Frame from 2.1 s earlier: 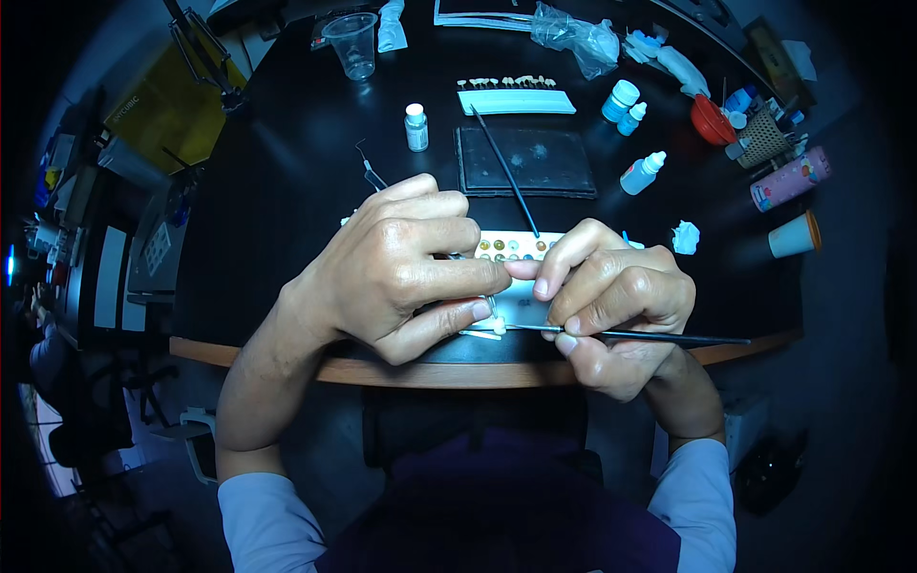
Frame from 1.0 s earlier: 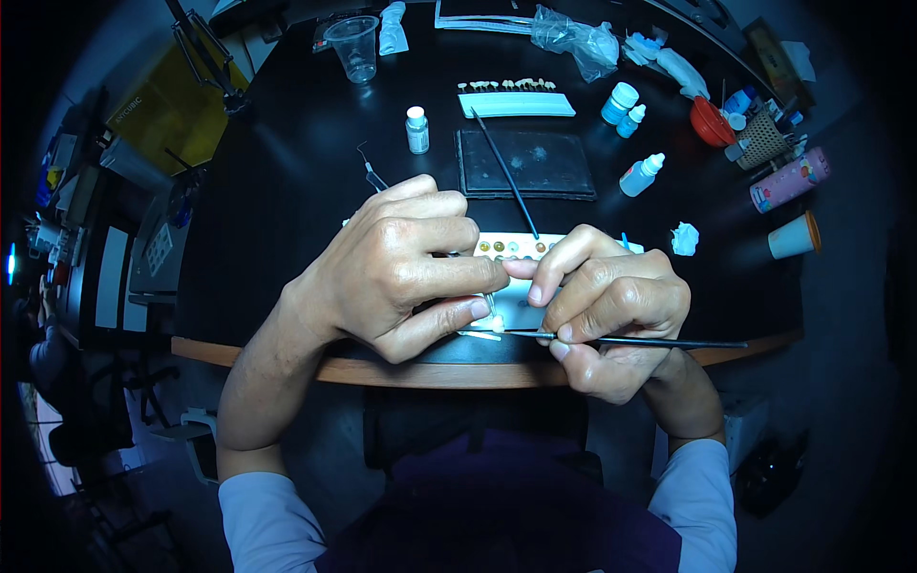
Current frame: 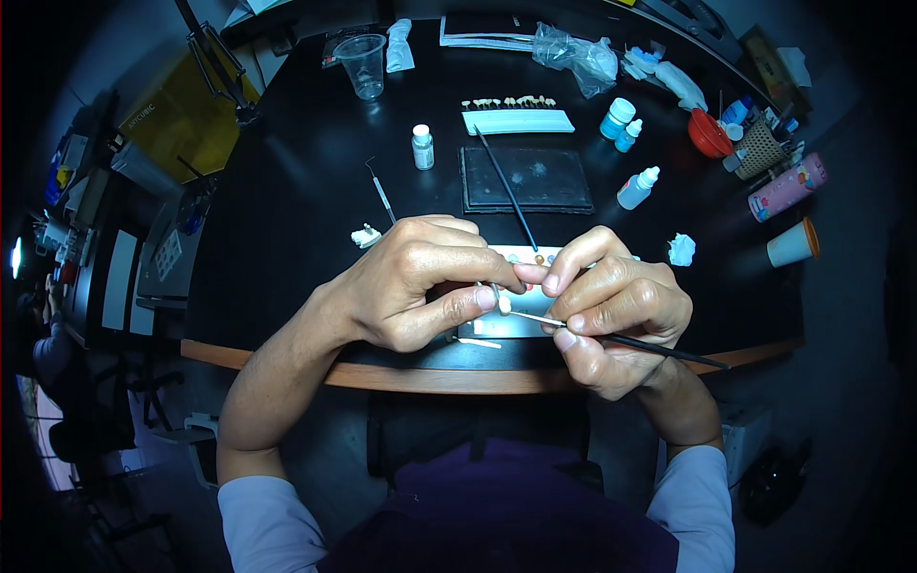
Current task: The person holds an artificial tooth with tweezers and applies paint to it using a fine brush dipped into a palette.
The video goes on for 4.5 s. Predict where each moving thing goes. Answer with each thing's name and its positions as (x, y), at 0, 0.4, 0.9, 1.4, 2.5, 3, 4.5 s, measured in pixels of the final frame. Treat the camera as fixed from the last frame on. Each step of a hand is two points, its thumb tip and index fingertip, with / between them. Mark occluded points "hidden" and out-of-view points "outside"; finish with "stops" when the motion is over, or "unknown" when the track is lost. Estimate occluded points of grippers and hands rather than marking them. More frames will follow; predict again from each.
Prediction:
fine black paintbrush: (620, 338) (624, 340) (581, 348) (629, 319) (598, 340) stops
metal tweezers: (481, 284) (481, 282) (478, 245) (479, 216) (489, 236) stops
white artificial tooth: (504, 305) (504, 305) (511, 263) (518, 221) (537, 229) stops
left hand: (490, 304)/(512, 286) (490, 301)/(515, 285) (482, 258)/(494, 232) (485, 220)/(505, 192) (505, 250)/(515, 230) stops
right hand: (562, 333)/(573, 329) (563, 333)/(575, 331) (528, 327)/(528, 316) (574, 284)/(590, 283) (558, 289)/(591, 300) stops

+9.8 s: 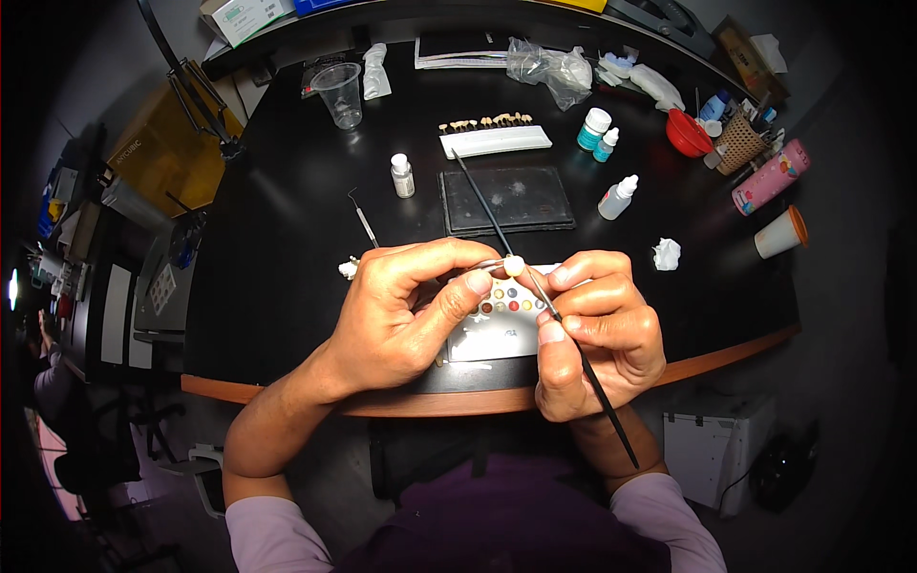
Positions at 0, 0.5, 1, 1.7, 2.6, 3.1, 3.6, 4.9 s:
fine black paintbrush: (585, 364) (584, 363) (580, 363) (578, 364) (564, 358) (568, 359) stops
white artificial tooth: (514, 265) (513, 262) (512, 261) (515, 260) (506, 246) stops
right hand: (540, 318)/(572, 324) (537, 313)/(567, 318) (535, 315)/(563, 318) (534, 315)/(563, 323) (520, 306)/(541, 310) (522, 305)/(543, 310) (520, 307)/(544, 313) (528, 310)/(550, 315)

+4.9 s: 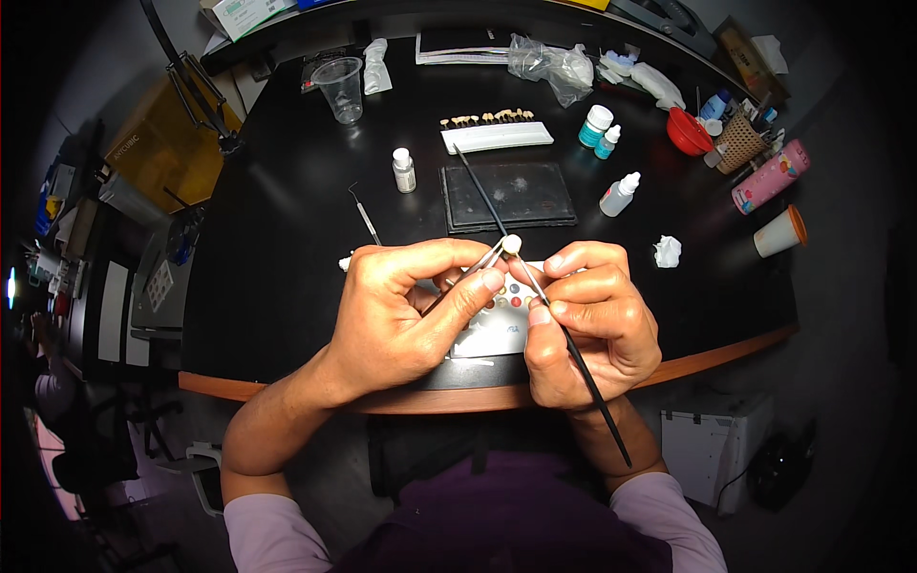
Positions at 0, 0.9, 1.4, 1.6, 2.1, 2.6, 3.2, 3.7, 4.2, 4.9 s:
metal tweezers: (474, 269) (474, 276) (477, 281) (477, 281) (477, 280) (477, 282) (476, 283) (477, 282) (476, 281) (471, 246)

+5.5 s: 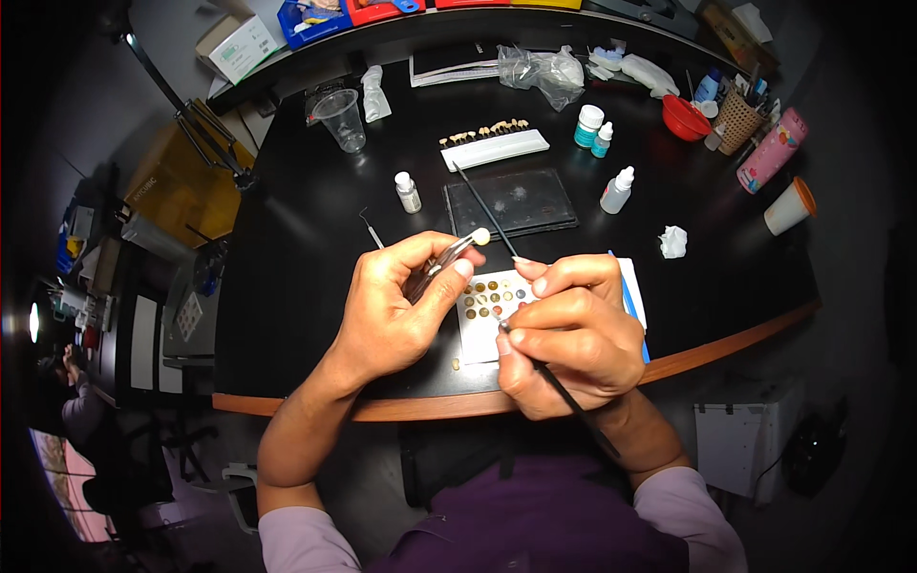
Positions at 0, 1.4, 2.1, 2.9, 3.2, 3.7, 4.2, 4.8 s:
fine black paintbrush: (545, 372) (561, 358) stops
metal tweezers: (440, 264) (471, 267) stops
white artificial tooth: (480, 236) (501, 250) stops
left hand: (465, 261)/(476, 261) (474, 281)/(497, 272) (479, 285)/(501, 281) (479, 286)/(502, 281) (480, 286)/(500, 280) (480, 286)/(502, 280) (476, 283)/(498, 279) (473, 275)/(497, 280)
right hand: (507, 332)/(519, 334) (517, 313)/(537, 313) (526, 309)/(539, 309) (525, 308)/(538, 306) (525, 309)/(538, 307) (525, 308)/(536, 305) (518, 312)/(529, 306) (523, 311)/(537, 307)

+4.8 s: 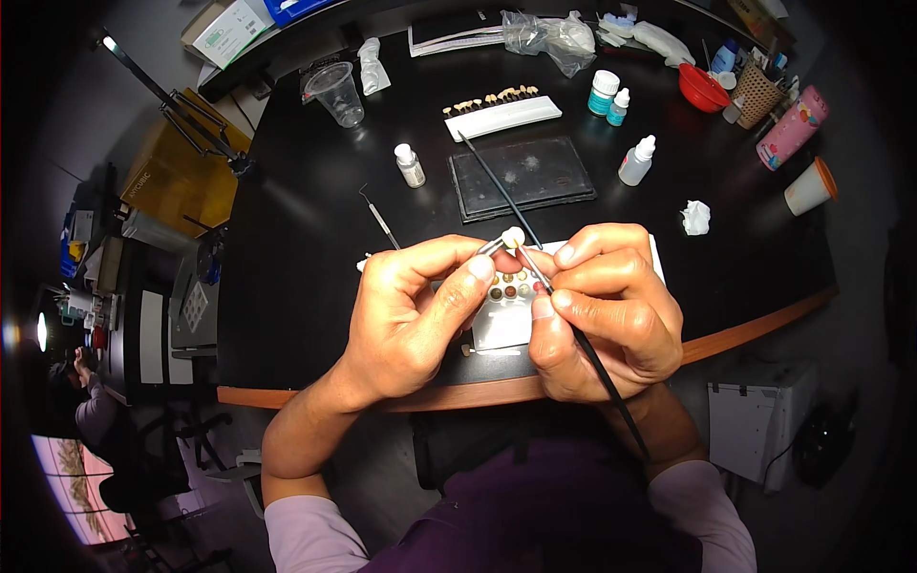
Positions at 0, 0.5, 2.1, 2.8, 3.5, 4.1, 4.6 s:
fine black paintbrush: (587, 348) (596, 352) (605, 348) (602, 353) (600, 367) (614, 352) (610, 352)
white artificial tooth: (513, 236) (517, 240) hidden (515, 242) (509, 238) (516, 255) (513, 255)
right hand: (539, 298)/(555, 296) (547, 297)/(564, 298) (554, 297)/(577, 300) (546, 303)/(573, 302) (545, 324)/(565, 323) (557, 300)/(580, 305) (555, 306)/(580, 312)

